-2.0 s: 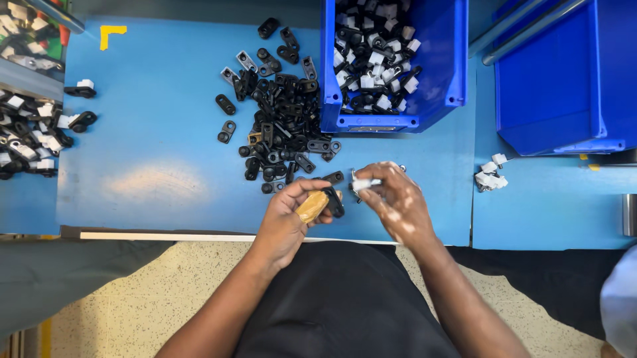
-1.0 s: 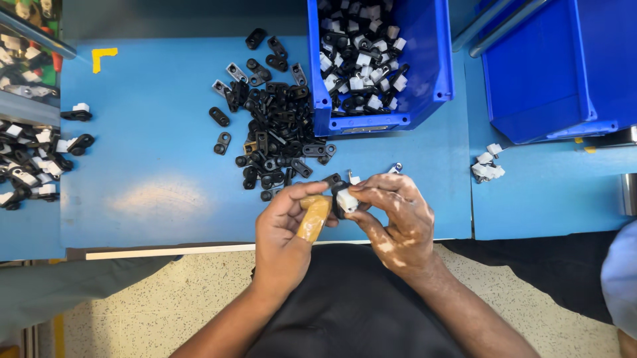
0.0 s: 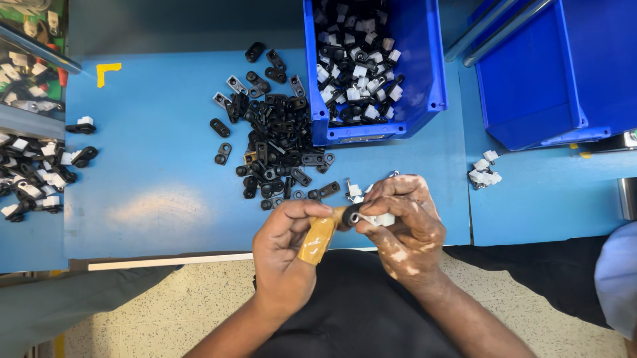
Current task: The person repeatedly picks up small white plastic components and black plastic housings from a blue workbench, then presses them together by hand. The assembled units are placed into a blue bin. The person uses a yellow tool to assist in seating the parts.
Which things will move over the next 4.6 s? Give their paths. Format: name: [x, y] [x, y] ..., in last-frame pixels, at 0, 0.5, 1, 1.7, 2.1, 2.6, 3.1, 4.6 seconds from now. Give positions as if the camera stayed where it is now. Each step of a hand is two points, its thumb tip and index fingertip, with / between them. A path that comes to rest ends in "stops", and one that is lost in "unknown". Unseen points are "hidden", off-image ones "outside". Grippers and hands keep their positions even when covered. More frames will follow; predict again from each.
white plastic component: [379, 219] [349, 244] [352, 239] [358, 238] hidden hidden hidden hidden
black plastic housing: [328, 190] [328, 190] [328, 190] [328, 190] [328, 190] [328, 190] [310, 189] [337, 217]
left hand: [330, 227]/[326, 210] [344, 223]/[337, 206] [331, 212]/[321, 197] [323, 224]/[328, 201] [317, 212]/[313, 193] [319, 202]/[317, 179] [308, 210]/[310, 184] [340, 231]/[337, 209]
right hand: [355, 227]/[365, 209] [333, 262]/[360, 234] [338, 257]/[374, 215] [336, 259]/[369, 207] [381, 172]/[404, 132] [372, 172]/[387, 154] [357, 168]/[362, 141] [357, 220]/[359, 197]

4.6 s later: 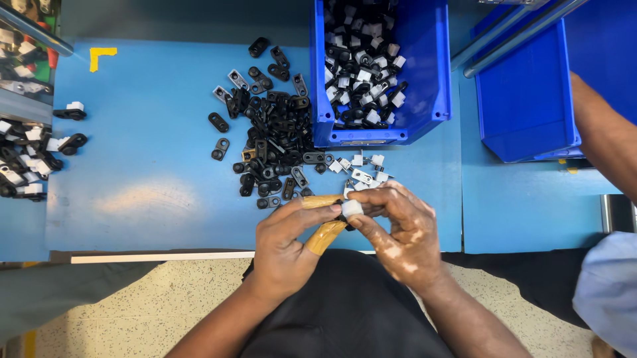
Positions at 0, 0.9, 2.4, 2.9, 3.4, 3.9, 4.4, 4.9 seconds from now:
black plastic housing: [340, 211] [353, 219] hidden hidden hidden hidden hidden hidden
white plastic component: [351, 209] [376, 224] [364, 101] hidden hidden hidden hidden hidden
black plastic housing: hidden hidden hidden [301, 198] [334, 202] [326, 225] [337, 216] [343, 219]
white plastic component: hidden hidden hidden [340, 188] [349, 193] [341, 218] [346, 214] [355, 219]
left hand: [334, 230]/[332, 208] [335, 223]/[329, 208] [314, 210]/[308, 192] [294, 205]/[296, 182] [325, 217]/[329, 196] [317, 213]/[327, 213] [333, 235]/[333, 209] [325, 226]/[326, 203]
right hand: [351, 220]/[354, 197] [362, 230]/[372, 213] [361, 193]/[377, 158] [339, 195]/[335, 184] [350, 203]/[354, 184] [345, 223]/[346, 216] [343, 227]/[349, 203] [341, 233]/[363, 204]

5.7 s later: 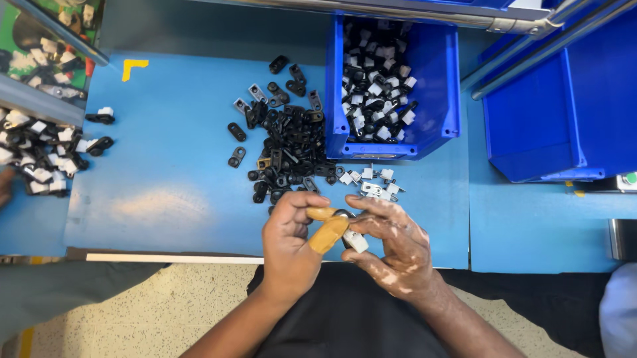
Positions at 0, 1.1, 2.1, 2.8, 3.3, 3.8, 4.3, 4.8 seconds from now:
white plastic component: [355, 240] [374, 168] hidden hidden hidden hidden hidden hidden
black plastic housing: hidden hidden [330, 217] [347, 244] [351, 219] [354, 225] [349, 240] [354, 219]
white plastic component: hidden hidden [360, 212] [357, 230] [356, 227] [361, 229] stops
left hand: [340, 226]/[324, 203] [296, 213]/[300, 196] [326, 210]/[335, 201] [343, 234]/[348, 219] [344, 234]/[341, 208] [349, 227]/[352, 208] [348, 220]/[358, 213] [343, 229]/[341, 197]
right hand: [349, 256]/[355, 228] [361, 217]/[389, 168] [358, 221]/[360, 207] [360, 232]/[356, 220] [352, 242]/[367, 220] [354, 247]/[369, 220] [364, 233]/[364, 218] [358, 240]/[367, 218]

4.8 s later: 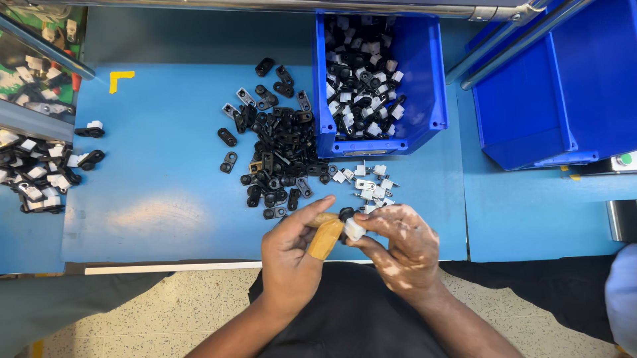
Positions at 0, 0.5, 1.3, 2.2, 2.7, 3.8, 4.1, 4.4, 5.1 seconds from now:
black plastic housing: [345, 221] [357, 227] [355, 222] [352, 231] hidden hidden hidden hidden hidden
white plastic component: [354, 230] [369, 235] [375, 228] [347, 248] hidden hidden hidden hidden hidden
black plastic housing: hidden hidden hidden hidden [288, 220] [334, 231] [354, 242] [343, 231] [349, 230]
left hand: [334, 231]/[331, 199] [353, 248]/[346, 203] [340, 233]/[322, 218] [339, 230]/[336, 207] [286, 232]/[292, 213] [331, 220]/[343, 225] [342, 244]/[339, 222] [337, 242]/[339, 219] [347, 246]/[346, 221]
right hand: [351, 242]/[358, 219] [359, 242]/[379, 226] [351, 229]/[361, 222] [334, 262]/[360, 237] [381, 214]/[384, 199] [357, 231]/[357, 226] [355, 235]/[357, 216] stops

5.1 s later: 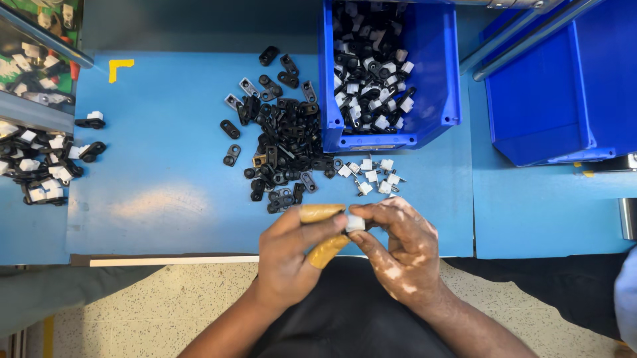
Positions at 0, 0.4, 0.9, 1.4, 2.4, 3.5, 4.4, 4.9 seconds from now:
black plastic housing: [345, 227] [340, 227] [344, 221] [358, 235] [350, 223] hidden hidden hidden
white plastic component: [355, 223] [350, 230] [353, 234] [380, 233] [358, 236] [375, 85] hidden hidden
black plastic housing: hidden hidden hidden hidden hidden [270, 205] [336, 222] [336, 232]
white plastic component: hidden hidden hidden hidden hidden hidden [355, 210] [349, 222]
left hand: [344, 242]/[342, 218] [333, 240]/[334, 210] [349, 233]/[333, 208] [337, 232]/[328, 216] [342, 218]/[337, 204] [274, 214]/[273, 199] [319, 235]/[328, 210] [329, 226]/[334, 212]
right hand: [349, 235]/[356, 210] [355, 242]/[371, 207] [349, 245]/[360, 226] [364, 247]/[379, 221] [345, 250]/[363, 226] [367, 201]/[390, 157] [352, 219]/[354, 202] [350, 231]/[354, 215]

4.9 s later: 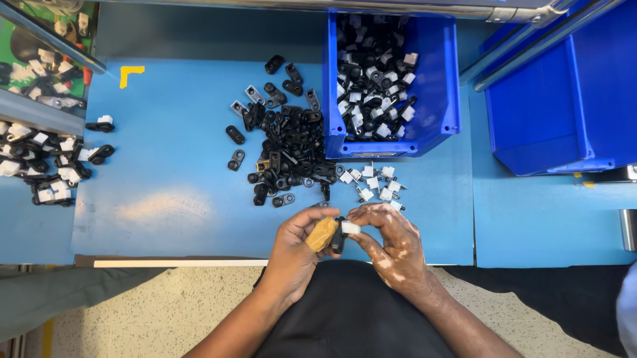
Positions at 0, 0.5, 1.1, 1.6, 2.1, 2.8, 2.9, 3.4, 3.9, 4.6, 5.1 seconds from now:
black plastic housing: [337, 237] [343, 230] [349, 230] [357, 223] [339, 233] hidden hidden hidden hidden hidden hidden
white plastic component: [350, 228] [353, 226] [362, 228] [380, 236] [344, 247] [373, 164] [378, 94] hidden hidden hidden hidden
black plastic housing: hidden hidden hidden hidden hidden hidden hidden [317, 214] [333, 229] [345, 233] [348, 238]
white plastic component: hidden hidden hidden hidden hidden [382, 222] [382, 222] [367, 227] [356, 215] [355, 228] [359, 232]
left hand: [331, 231]/[336, 217] [339, 245]/[337, 223] [332, 236]/[331, 215] [341, 232]/[326, 216] [323, 228]/[324, 212] [313, 221]/[311, 205] [320, 220]/[311, 203] [312, 214]/[315, 207] [327, 220]/[336, 213] [349, 242]/[344, 224] [338, 230]/[335, 212]
right hand: [352, 237]/[356, 221] [351, 236]/[357, 216] [352, 241]/[369, 219] [355, 237]/[365, 227] [335, 261]/[357, 236] [368, 213]/[390, 169] [383, 201]/[402, 167] [365, 231]/[369, 220] [362, 232]/[357, 208] [353, 239]/[357, 216] [352, 243]/[372, 216]

